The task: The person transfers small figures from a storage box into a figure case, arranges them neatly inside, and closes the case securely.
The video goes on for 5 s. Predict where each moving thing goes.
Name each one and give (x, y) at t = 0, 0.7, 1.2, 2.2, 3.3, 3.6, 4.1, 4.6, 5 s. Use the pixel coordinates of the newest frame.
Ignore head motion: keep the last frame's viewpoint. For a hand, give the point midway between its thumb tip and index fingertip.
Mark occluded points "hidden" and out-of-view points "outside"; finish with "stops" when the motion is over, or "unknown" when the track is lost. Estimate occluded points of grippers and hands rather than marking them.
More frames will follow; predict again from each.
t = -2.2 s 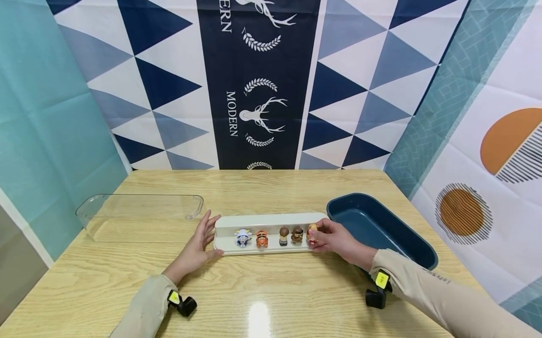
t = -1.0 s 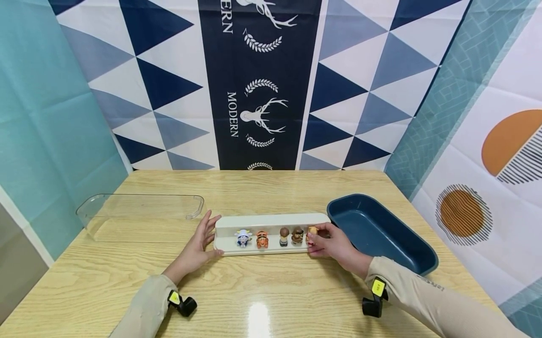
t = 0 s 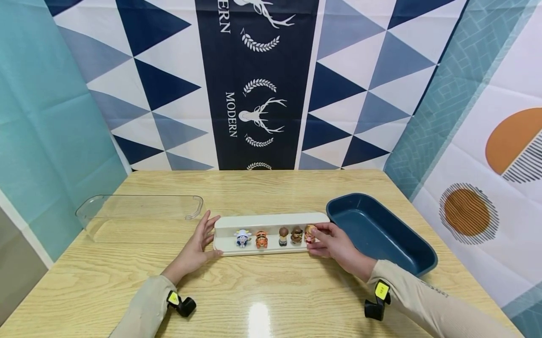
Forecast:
left hand: (224, 231) (224, 231) (224, 231) (224, 231) (223, 231) (223, 231) (224, 232) (229, 231) (213, 225)
right hand: (323, 229) (327, 232) (330, 237) (339, 238) (335, 242) stops

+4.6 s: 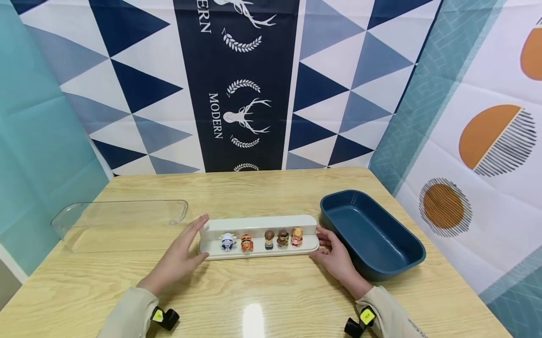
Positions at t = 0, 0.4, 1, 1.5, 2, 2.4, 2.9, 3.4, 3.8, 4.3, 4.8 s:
clear plastic case lid: (120, 223) (120, 223) (120, 223) (120, 223) (121, 224) (120, 224) (119, 221) (126, 212) (130, 206) (145, 200) (167, 200)
left hand: (215, 235) (197, 229) (159, 216) (153, 216) (153, 217) (153, 217) (154, 213) (162, 202) (167, 194) (181, 189) (202, 190)

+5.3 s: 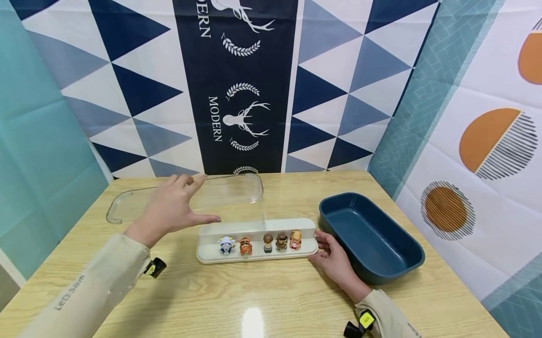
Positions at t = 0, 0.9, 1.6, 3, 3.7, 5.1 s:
clear plastic case lid: (186, 207) (227, 215) (244, 220) (252, 220) (256, 224) (256, 230)
left hand: (220, 198) (257, 207) (273, 212) (282, 210) (285, 216) (285, 220)

